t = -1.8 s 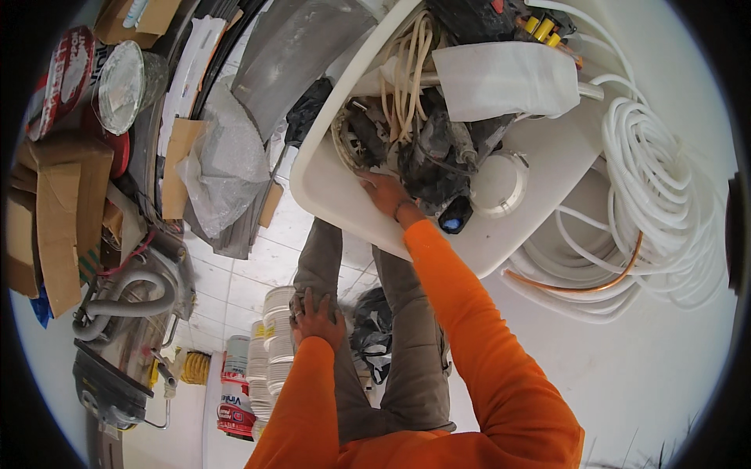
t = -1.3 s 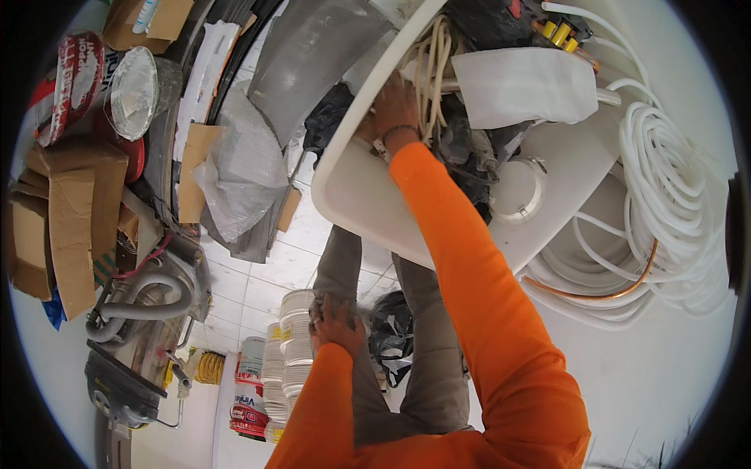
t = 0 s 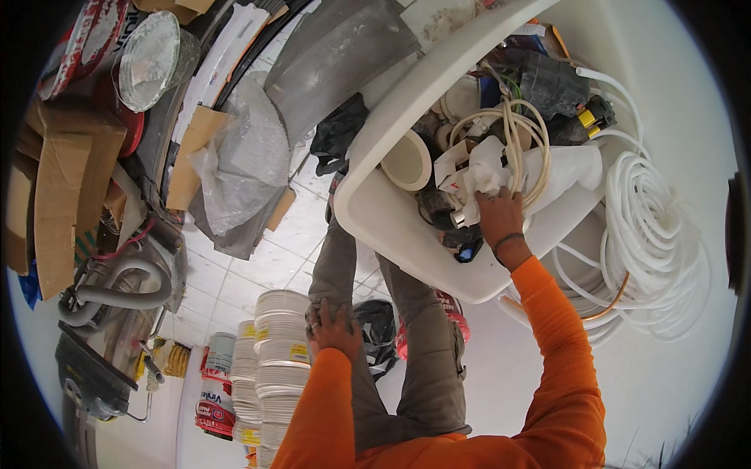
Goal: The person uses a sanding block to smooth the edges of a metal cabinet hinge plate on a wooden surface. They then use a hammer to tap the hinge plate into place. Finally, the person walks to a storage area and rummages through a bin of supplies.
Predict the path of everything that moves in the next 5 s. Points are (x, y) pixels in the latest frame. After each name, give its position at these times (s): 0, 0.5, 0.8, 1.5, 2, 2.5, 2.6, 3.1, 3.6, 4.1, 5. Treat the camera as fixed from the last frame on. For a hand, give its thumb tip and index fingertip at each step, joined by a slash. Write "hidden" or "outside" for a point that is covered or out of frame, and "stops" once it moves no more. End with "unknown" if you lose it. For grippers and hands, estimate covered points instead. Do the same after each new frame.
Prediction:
coiled beige cable: (510, 150) (511, 159) (509, 155) (513, 153) (512, 151) (505, 152) (475, 144) stops
crumpled white paper: (475, 174) (482, 187) (481, 186) (477, 185) (471, 182) (468, 181) (460, 183) (449, 178) (449, 178) (449, 178) hidden
white foam wrap sheet: (563, 171) (566, 175) (566, 174) (569, 171) (563, 166) (558, 165) (552, 147) stops
left hand: (354, 324)/(342, 307) (353, 322)/(342, 305) (358, 321)/(346, 305) (369, 322)/(357, 307) (372, 324)/(359, 310) (370, 326)/(359, 312) (369, 325)/(358, 311) (375, 326)/(354, 313) (324, 381)/(320, 372) (282, 394)/(279, 384) (213, 390)/(210, 383)
right hand: (486, 208)/(480, 199) (495, 228)/(487, 211) (496, 229)/(490, 208) (489, 228)/(487, 202) (475, 222)/(478, 196) (459, 225)/(466, 194) (453, 232)/(460, 203) (475, 295)/(477, 281) (506, 281)/(504, 272) (334, 360)/(332, 343) (219, 281)/(227, 270)

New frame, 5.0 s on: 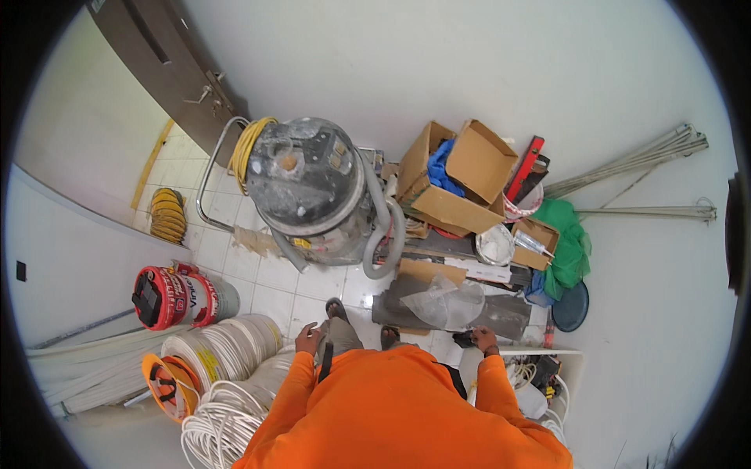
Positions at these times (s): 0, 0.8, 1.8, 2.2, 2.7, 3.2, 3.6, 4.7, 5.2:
small open cardboard box: (481, 161) (481, 161) (485, 159) (526, 157) (476, 159) (545, 142) (593, 120) (508, 145) (487, 165)
blue fabric bag: (442, 168) (442, 168) (442, 168) (442, 168) (438, 164) (492, 139) (534, 117) (475, 146) (454, 168)
left hand: (316, 328)/(314, 323) (300, 198)/(273, 178) (279, 228)/(253, 205) (275, 231)/(249, 211) (278, 219)/(253, 197) (276, 221)/(254, 196) (273, 223)/(246, 206) (253, 217)/(233, 193) (253, 217)/(233, 192)
right hand: (472, 328)/(472, 329) (413, 312)/(416, 311) (463, 182)/(464, 188) (516, 188)/(512, 192) (431, 181)/(443, 187) (509, 160)/(520, 164) (545, 145)/(555, 145) (479, 176)/(483, 170) (455, 202)/(462, 197)

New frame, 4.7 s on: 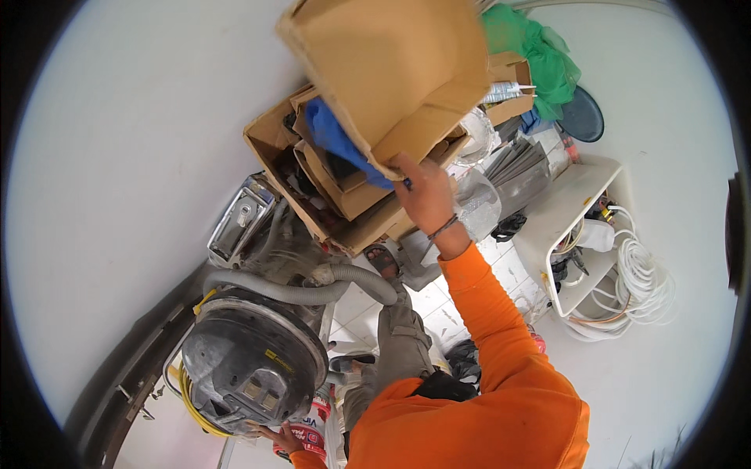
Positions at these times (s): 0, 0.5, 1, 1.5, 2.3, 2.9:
small open cardboard box: (393, 73) (384, 124) (378, 131) stops
blue fabric bag: (340, 141) (343, 178) (348, 194) stops
left hand: (282, 421)/(252, 424) (282, 422)/(251, 425) (289, 425)/(260, 425) (294, 415)/(260, 420) (331, 422)/(322, 413) (316, 427)/(311, 421)
right hand: (397, 178)/(393, 163) (392, 217)/(394, 201) (419, 255)/(438, 233) (434, 309)/(435, 303) (421, 333)/(421, 329) (269, 442)/(273, 435)

